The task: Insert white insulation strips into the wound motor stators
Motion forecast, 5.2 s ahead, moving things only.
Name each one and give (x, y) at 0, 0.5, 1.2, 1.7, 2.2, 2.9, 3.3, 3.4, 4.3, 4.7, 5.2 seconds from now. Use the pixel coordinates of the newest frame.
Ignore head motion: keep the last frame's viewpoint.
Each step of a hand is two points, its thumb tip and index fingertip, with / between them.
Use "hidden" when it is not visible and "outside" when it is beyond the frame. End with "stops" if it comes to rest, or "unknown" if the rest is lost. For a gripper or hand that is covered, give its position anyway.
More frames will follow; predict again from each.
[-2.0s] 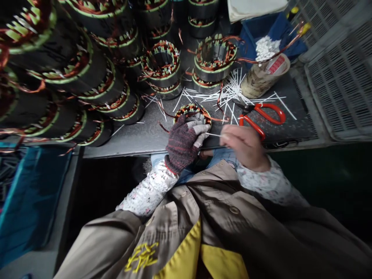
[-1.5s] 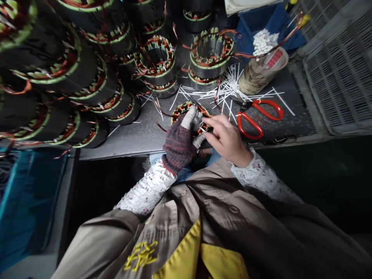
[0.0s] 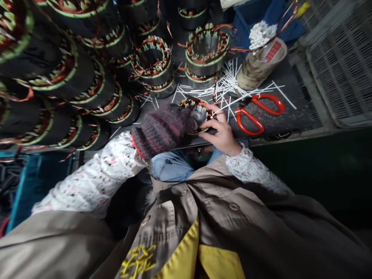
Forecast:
copper-wound motor stator: (195, 116) (196, 117) (193, 117) (192, 118) (193, 118) (191, 118) (192, 117) (192, 117) (203, 117) (207, 115) (194, 118)
thin white plastic strip: hidden hidden (279, 43) (242, 130) (210, 129) (207, 130) (212, 131) (207, 132) (233, 79) (220, 73) (204, 64)
left hand: (192, 132)/(187, 131) (197, 140)/(198, 135) (204, 133)/(206, 120) (205, 132)/(203, 108) (206, 130)/(201, 105) (204, 131)/(208, 124) (204, 129)/(203, 124) (203, 132)/(200, 129) (202, 125)/(199, 120) (203, 140)/(207, 132) (208, 133)/(205, 127)
right hand: (196, 134)/(198, 130) (261, 49)/(262, 51) (277, 46)/(274, 52) (245, 137)/(235, 136) (221, 137)/(214, 141) (206, 128)/(212, 135) (223, 141)/(218, 149) (231, 138)/(224, 150) (213, 133)/(204, 128) (262, 66)/(264, 68) (277, 74)/(269, 68)

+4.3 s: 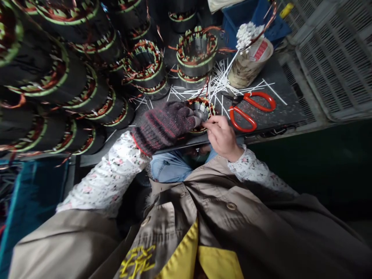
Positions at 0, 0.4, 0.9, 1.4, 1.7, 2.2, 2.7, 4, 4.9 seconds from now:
copper-wound motor stator: (196, 115) (200, 114) (188, 117) (190, 117) (189, 117) (188, 116) (187, 117) (192, 116) (191, 119)
red-handled scissors: (246, 105) (246, 105) (246, 105) (246, 105) (246, 105) (246, 105) (246, 105) (246, 105) (232, 123)
thin white plastic strip: (224, 78) (211, 72) (194, 64) (199, 65) (198, 67) (197, 66) (197, 66) (207, 67) hidden
thin white plastic strip: hidden hidden (264, 48) (218, 134) (213, 138) (205, 128) (202, 130) (203, 120) (193, 124)
left hand: (196, 123)/(193, 119) (197, 138)/(201, 130) (202, 132)/(199, 125) (202, 132)/(200, 111) (202, 132)/(198, 110) (199, 129)/(201, 122) (197, 130)/(202, 125) (206, 134)/(200, 107) (203, 139)/(198, 126)
right hand: (208, 132)/(199, 127) (251, 64)/(253, 66) (263, 71)/(256, 66) (229, 141)/(227, 153) (219, 137)/(222, 151) (207, 127)/(207, 135) (203, 128)/(208, 135) (220, 113)/(227, 115) (220, 118)/(220, 109)

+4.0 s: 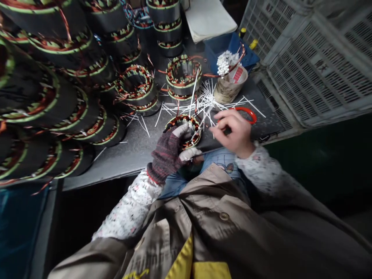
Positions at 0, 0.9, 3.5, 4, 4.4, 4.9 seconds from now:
red-handled scissors: (239, 115) (221, 137) (235, 121) stops
thin white plastic strip: (194, 136) (185, 139) hidden hidden hidden hidden
thin white plastic strip: hidden hidden hidden (238, 74) (223, 109) (204, 153)
left hand: (197, 149)/(191, 125) (195, 152)/(190, 140) (197, 150)/(188, 144) (204, 167)/(208, 157) (193, 144)/(186, 138) (194, 147)/(186, 126)
right hand: (209, 129)/(215, 130) (210, 132)/(209, 123) (232, 83)/(232, 83) (238, 73)/(236, 74) unknown

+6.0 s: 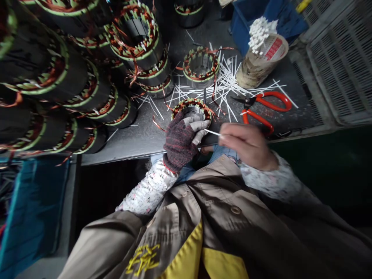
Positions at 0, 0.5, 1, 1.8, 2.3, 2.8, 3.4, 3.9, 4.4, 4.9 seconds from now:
copper-wound motor stator: (192, 119) (197, 118) (200, 118) (195, 118) (196, 117) (195, 117) (195, 116) (197, 115) (193, 117) (198, 118)
thin white plastic strip: (214, 133) (227, 114) (242, 119) hidden hidden hidden hidden hidden hidden hidden
thin white plastic strip: hidden hidden hidden (262, 71) (223, 140) (222, 129) (211, 128) (219, 132) (216, 129) (214, 93)
left hand: (205, 130)/(206, 124) (214, 133)/(208, 111) (192, 139)/(200, 129) (207, 134)/(205, 128) (211, 134)/(206, 109) unknown
right hand: (216, 133)/(222, 146) (237, 106)/(234, 127) (203, 134)/(204, 134) (263, 81)/(258, 79) (232, 156)/(229, 161) (216, 131)/(218, 128) (214, 127)/(212, 135) (231, 126)/(230, 142) (225, 134)/(218, 148) (229, 80)/(221, 103)

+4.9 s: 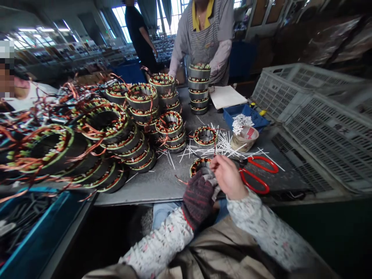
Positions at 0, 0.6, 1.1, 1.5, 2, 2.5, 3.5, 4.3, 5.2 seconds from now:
thin white plastic strip: (214, 159) (229, 150) (217, 146) (209, 142) (209, 142) (209, 142) (210, 143) (208, 143) (214, 145)
thin white plastic strip: hidden hidden hidden (254, 132) (263, 140) (222, 194) (214, 184) (212, 187) (210, 176)
left hand: (217, 188)/(218, 181) (198, 182)/(202, 182) unknown
right hand: (221, 155)/(219, 165) (216, 186)/(208, 183) (244, 132)/(243, 132) (254, 132)/(256, 135) (274, 134)/(266, 138) (237, 212)/(233, 219) (216, 185)/(215, 191) (215, 189)/(221, 200) (236, 178)/(238, 176)

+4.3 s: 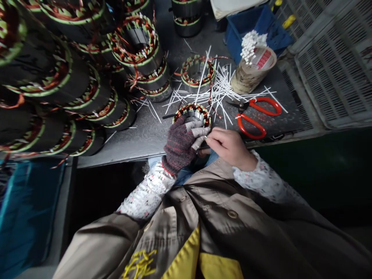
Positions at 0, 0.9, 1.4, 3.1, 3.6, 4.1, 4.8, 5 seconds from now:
copper-wound motor stator: (192, 122) (196, 125) (194, 128) hidden (138, 49) stops
copper-wound motor stator: (198, 74) (198, 74) (198, 74) (198, 74) (200, 76) (196, 94) (189, 125) (187, 123)
red-handled scissors: (253, 112) (253, 112) (245, 125) (262, 115) (261, 113) (258, 114) stops
thin white plastic strip: (203, 76) (211, 80) hidden hidden hidden hidden hidden hidden
thin white plastic strip: (206, 137) (203, 125) (197, 130) hidden hidden hidden hidden hidden
thin white plastic strip: hidden hidden hidden hidden hidden hidden (222, 124) (212, 148)
left hand: (204, 136)/(209, 132) (209, 144)/(204, 131) (204, 149)/(198, 137) (156, 35)/(129, 32) (210, 89)/(206, 81) unknown
right hand: (210, 139)/(216, 150) (235, 125)/(237, 122) (238, 123)/(234, 109) (251, 122)/(249, 115) (250, 121)/(249, 115) (260, 77)/(257, 79) (230, 139)/(228, 143) (224, 165)/(222, 169)

